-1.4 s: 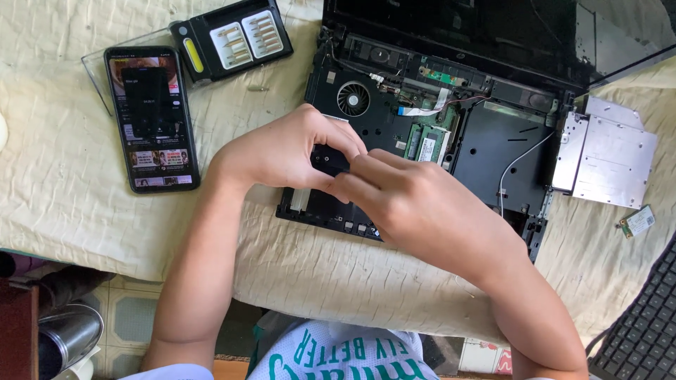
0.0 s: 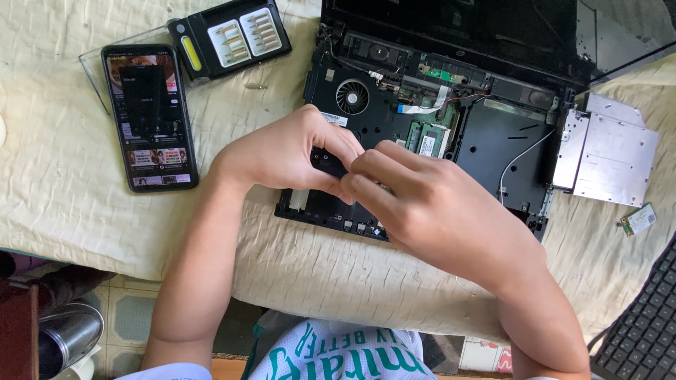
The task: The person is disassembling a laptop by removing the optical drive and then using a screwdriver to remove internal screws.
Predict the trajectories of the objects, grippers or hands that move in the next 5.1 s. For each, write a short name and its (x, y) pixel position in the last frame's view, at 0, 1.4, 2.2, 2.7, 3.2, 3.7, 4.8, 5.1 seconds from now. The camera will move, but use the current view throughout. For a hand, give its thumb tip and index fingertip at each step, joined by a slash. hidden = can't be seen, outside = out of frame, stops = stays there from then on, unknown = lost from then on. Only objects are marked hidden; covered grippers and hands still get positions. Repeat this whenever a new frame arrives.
left hand: (355, 205)/(362, 195) (366, 206)/(357, 188) (355, 219)/(370, 196) (363, 216)/(352, 192) (355, 206)/(357, 195) (356, 210)/(362, 197) (358, 204)/(368, 197) (352, 200)/(368, 195)
right hand: (365, 184)/(362, 193) (339, 192)/(375, 201) (364, 188)/(383, 208) (345, 195)/(370, 206) (343, 201)/(358, 189) (367, 197)/(359, 202) (355, 196)/(371, 212) (350, 199)/(376, 216)

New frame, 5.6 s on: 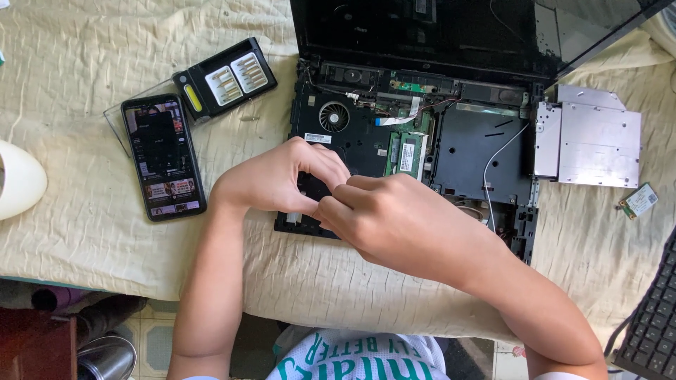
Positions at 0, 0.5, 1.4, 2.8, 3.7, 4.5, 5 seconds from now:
left hand: (338, 219)/(343, 215) (330, 230)/(344, 228) (328, 226)/(346, 227) (321, 227)/(320, 228) (326, 234)/(335, 234) (330, 236)/(346, 231) (328, 234)/(344, 234)
right hand: (329, 216)/(350, 225) (324, 226)/(348, 238) (342, 218)/(344, 234) (331, 224)/(328, 235) (331, 224)/(336, 242) (333, 231)/(336, 251) (333, 239)/(340, 261)

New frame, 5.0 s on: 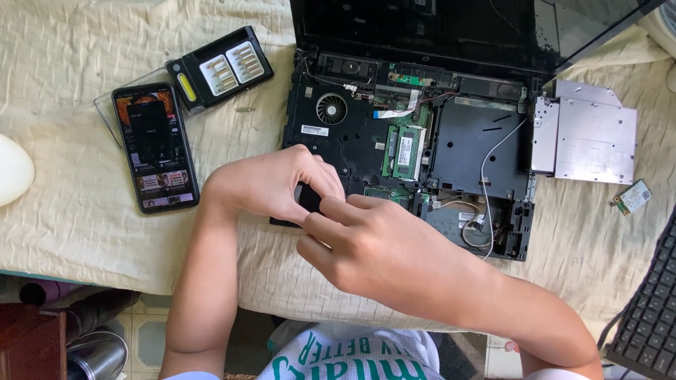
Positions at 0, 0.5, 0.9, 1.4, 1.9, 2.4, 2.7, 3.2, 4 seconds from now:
small white screwdriver: hidden hidden hidden (334, 201) (378, 157) (370, 159) (356, 169) stops
left hand: (325, 227)/(342, 228) (325, 235)/(339, 230) (321, 235)/(337, 229) (290, 171)/(301, 168) (346, 155)/(355, 141) (349, 165)/(347, 161) (355, 189)/(356, 171) (356, 179)/(361, 166) (354, 177)/(359, 166)
right hand: (331, 232)/(338, 254) (307, 234)/(334, 234) (335, 232)/(328, 234) (359, 205)/(358, 225) (401, 166)/(408, 167) (388, 158)/(399, 165) (361, 167)/(378, 168) (355, 167)/(365, 163) (352, 167)/(365, 163)

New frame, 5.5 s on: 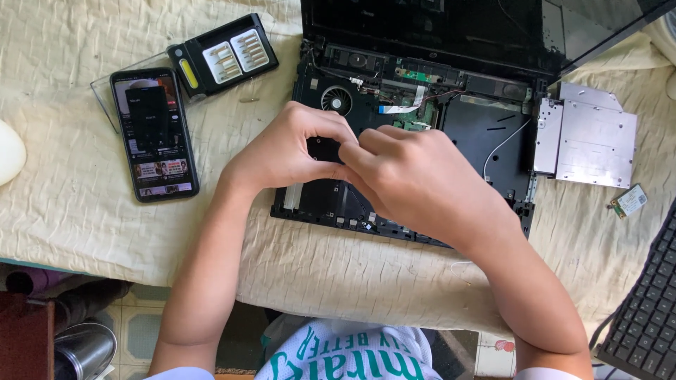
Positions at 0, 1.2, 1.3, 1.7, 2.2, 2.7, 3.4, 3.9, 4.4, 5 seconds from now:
left hand: (362, 178)/(360, 164) (354, 168)/(363, 165) (354, 168)/(361, 168) (358, 176)/(362, 171) (357, 175)/(360, 163) (359, 169)/(370, 166) (357, 172)/(364, 170) (361, 162)/(367, 155) (360, 172)/(366, 166) (360, 171)/(365, 166)
right hand: (337, 170)/(364, 165) (394, 171)/(350, 159) (379, 165)/(350, 155) (375, 158)/(369, 164) (322, 167)/(362, 154) (383, 159)/(359, 148) (378, 161)/(375, 172) (334, 154)/(358, 143) (378, 154)/(372, 169) (383, 155)/(373, 174)

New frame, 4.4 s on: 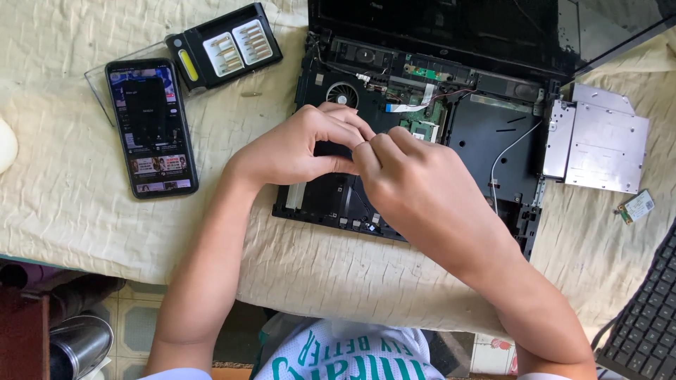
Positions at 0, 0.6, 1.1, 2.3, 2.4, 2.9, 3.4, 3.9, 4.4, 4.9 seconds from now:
small white screwdriver: hidden hidden hidden (329, 139) (328, 140) (326, 140) (325, 140) (322, 141) (314, 134) hidden
left hand: (366, 173)/(373, 167) (367, 172)/(371, 167) (367, 174)/(371, 166) (335, 163)/(328, 146) (334, 164)/(327, 145) (333, 164)/(325, 147) (334, 162)/(325, 147) (326, 151)/(322, 138) (322, 153)/(323, 135) (321, 159)/(332, 155)
right hand: (386, 155)/(379, 171) (391, 156)/(380, 175) (386, 157)/(377, 178) (319, 147)/(327, 141) (319, 149)/(329, 142) (317, 149)/(325, 142) (317, 148)/(323, 140) (307, 141)/(326, 138) (295, 142)/(325, 132) (329, 140)/(323, 144)

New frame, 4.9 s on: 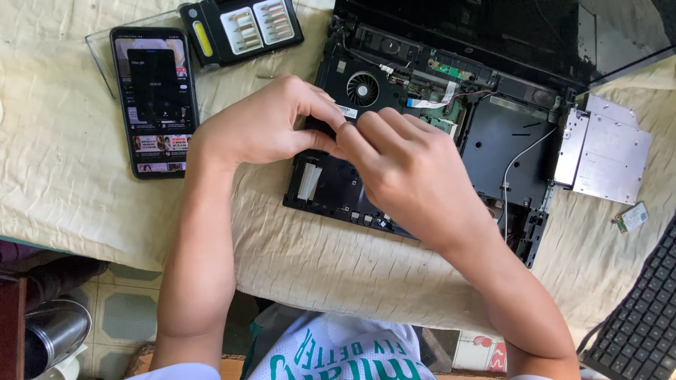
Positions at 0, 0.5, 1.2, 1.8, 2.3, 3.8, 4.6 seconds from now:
left hand: (343, 152)/(354, 148) (329, 141)/(349, 145) (351, 163)/(364, 154) (354, 163)/(349, 144) (345, 148)/(357, 158) (349, 162)/(352, 155) (345, 156)/(353, 140)
right hand: (358, 132)/(352, 136) (324, 133)/(366, 159) (371, 137)/(349, 142) (311, 139)/(365, 160) (374, 133)/(365, 148) (362, 140)/(352, 145) (331, 133)/(344, 126)

